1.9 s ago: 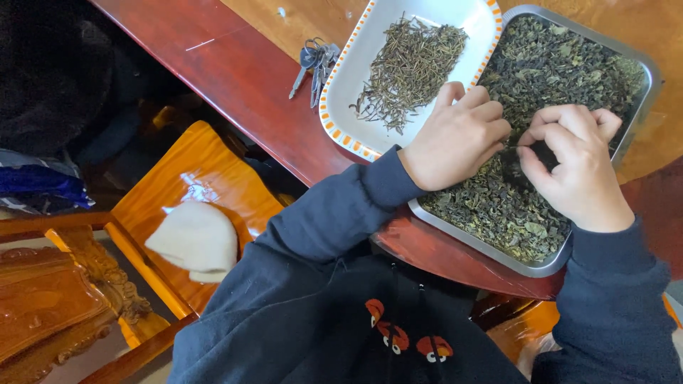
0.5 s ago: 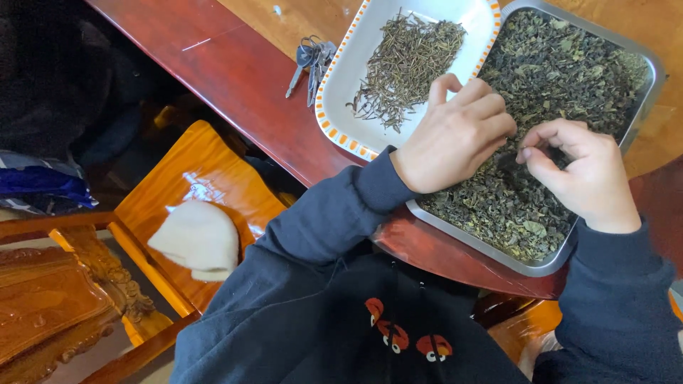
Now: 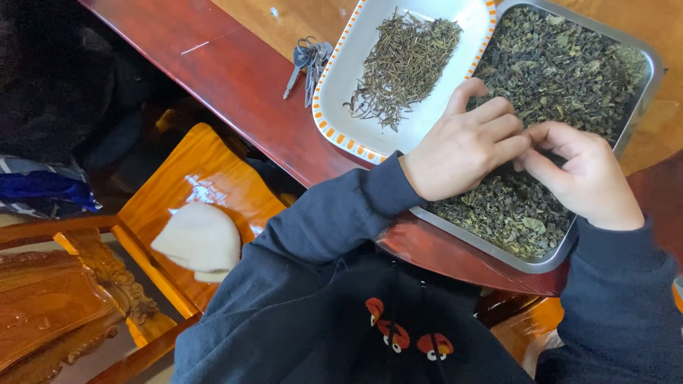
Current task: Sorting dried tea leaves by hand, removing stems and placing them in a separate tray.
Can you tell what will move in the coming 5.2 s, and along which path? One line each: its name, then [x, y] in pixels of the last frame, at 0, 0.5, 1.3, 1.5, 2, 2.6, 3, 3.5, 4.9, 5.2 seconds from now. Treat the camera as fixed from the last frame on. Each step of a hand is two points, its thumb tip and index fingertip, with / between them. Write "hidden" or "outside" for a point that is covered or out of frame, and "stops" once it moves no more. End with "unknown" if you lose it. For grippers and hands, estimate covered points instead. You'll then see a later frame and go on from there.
left hand: [521, 136]/[523, 141] [438, 83]/[457, 83] [457, 95]/[454, 92] [460, 96]/[455, 95] [465, 103]/[458, 102] [489, 122]/[487, 120] [515, 172]/[504, 167] [496, 148]/[482, 145] [436, 93]/[428, 95] [466, 151]/[453, 157]
right hand: [518, 153]/[517, 153] [539, 205]/[529, 201] [536, 190]/[534, 194] [534, 207]/[521, 200] [531, 197]/[534, 204] [525, 191]/[524, 188] [519, 175]/[524, 171] [515, 201]/[514, 195] [546, 158]/[549, 140] [564, 182]/[564, 179]

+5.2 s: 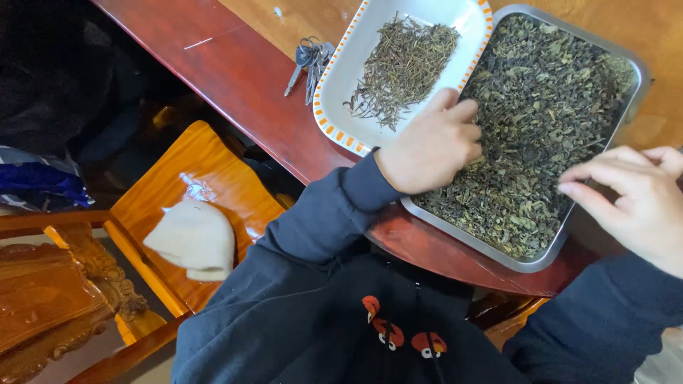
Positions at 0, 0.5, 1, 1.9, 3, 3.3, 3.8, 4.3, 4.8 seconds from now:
dried tea leaf with stem: hidden hidden hidden hidden [536, 148] [543, 141] [569, 133] [557, 143] hidden
left hand: [468, 151]/[456, 156] [482, 158]/[468, 161] [519, 106]/[506, 116] [485, 118]/[483, 128] [492, 119]/[490, 125] [519, 122]/[524, 125] [536, 133]/[521, 134] [537, 130]/[535, 128] [504, 110]/[490, 120]
right hand: [562, 184]/[563, 181] [534, 195]/[529, 195] [556, 132]/[544, 105] [530, 159]/[530, 157] [541, 145]/[542, 148] [551, 138]/[548, 144] [578, 135]/[577, 136] [573, 139]/[567, 135] [594, 129]/[593, 127]

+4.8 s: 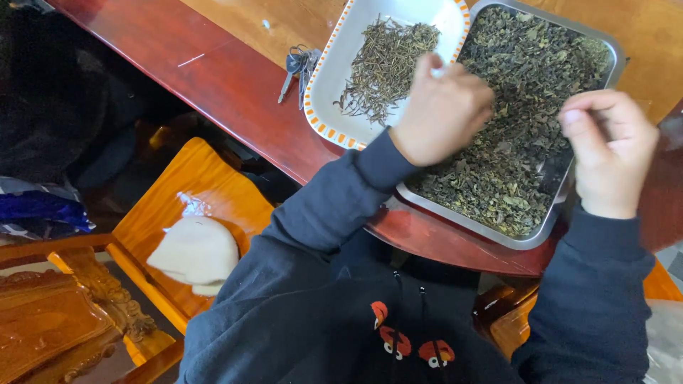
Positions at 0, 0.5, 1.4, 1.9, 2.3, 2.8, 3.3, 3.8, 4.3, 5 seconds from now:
left hand: [483, 101]/[472, 111] [467, 116]/[460, 121] [488, 126]/[488, 129] [448, 104]/[457, 112] [462, 137]/[458, 146] [456, 130]/[447, 138] [460, 133]/[456, 141] [493, 133]/[475, 137] [462, 118]/[472, 116] [397, 84]/[417, 81]
right hand: [569, 110]/[568, 109] [620, 116]/[607, 103] [547, 142]/[516, 125] [557, 132]/[526, 127] [547, 137]/[515, 130] [492, 147]/[491, 149] [534, 131]/[534, 134] [524, 137]/[522, 130] [529, 134]/[528, 130] [553, 139]/[524, 149]

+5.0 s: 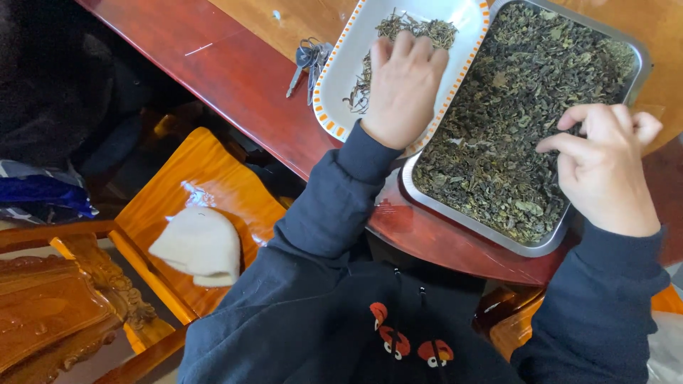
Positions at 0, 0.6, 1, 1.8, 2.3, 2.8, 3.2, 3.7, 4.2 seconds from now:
dried tea leaf with stem: hidden hidden hidden hidden [487, 148] [529, 135] [552, 130] hidden hidden
left hand: [409, 80]/[430, 79] [476, 129]/[468, 131] [468, 118]/[487, 121] [473, 85]/[482, 90] [468, 129]/[467, 138] [473, 125]/[469, 137] [472, 126]/[468, 134] stops
right hand: [568, 144]/[538, 154] [538, 163]/[516, 180] [559, 137]/[538, 132] [521, 147]/[522, 145] [504, 152]/[498, 149] [543, 133]/[543, 138] [563, 125]/[563, 123] [531, 143]/[531, 132] [563, 130]/[565, 132]

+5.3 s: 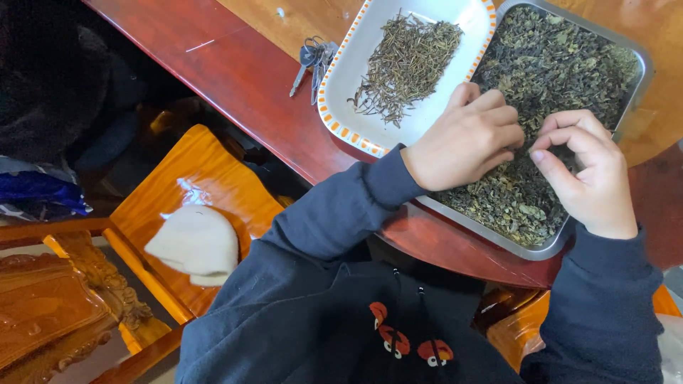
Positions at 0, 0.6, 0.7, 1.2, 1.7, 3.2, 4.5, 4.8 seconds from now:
left hand: [512, 154]/[509, 143] [492, 136]/[495, 131] [463, 111]/[467, 105] [476, 132]/[471, 142] [480, 135]/[485, 140] [511, 165]/[462, 147] [518, 135]/[496, 138] [504, 105]/[491, 111]
right hand: [536, 150]/[536, 151] [552, 137]/[548, 137] [575, 132]/[571, 130] [563, 149]/[554, 151] [545, 141]/[548, 141] [576, 179]/[556, 201] [587, 138]/[582, 129] [581, 142]/[575, 138]

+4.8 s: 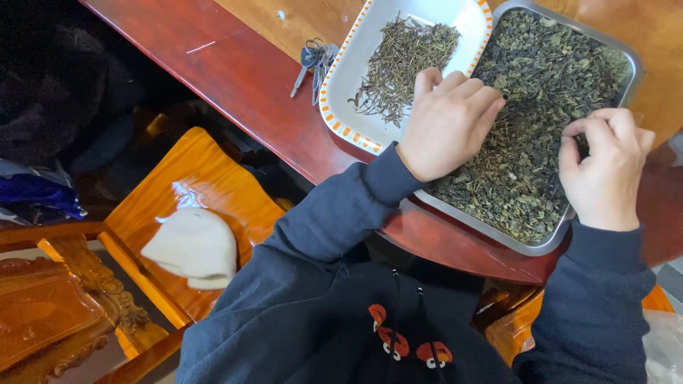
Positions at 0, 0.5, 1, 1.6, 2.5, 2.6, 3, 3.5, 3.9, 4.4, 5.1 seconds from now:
left hand: [502, 102]/[489, 108] [502, 107]/[487, 114] [511, 129]/[500, 129] [470, 96]/[468, 104] [492, 133]/[489, 142] [494, 132]/[499, 138] [510, 146]/[525, 143] [476, 135]/[464, 145] [500, 142]/[492, 148] [480, 131]/[468, 143] [484, 122]/[476, 131]
right hand: [575, 139]/[570, 135] [527, 150]/[522, 141] [533, 145]/[544, 146] [593, 134]/[589, 130] [584, 139]/[582, 139] [582, 141]/[582, 139] [588, 139]/[582, 137] [528, 182]/[533, 195] [535, 159]/[538, 166] [556, 159]/[530, 170] [506, 144]/[518, 139]

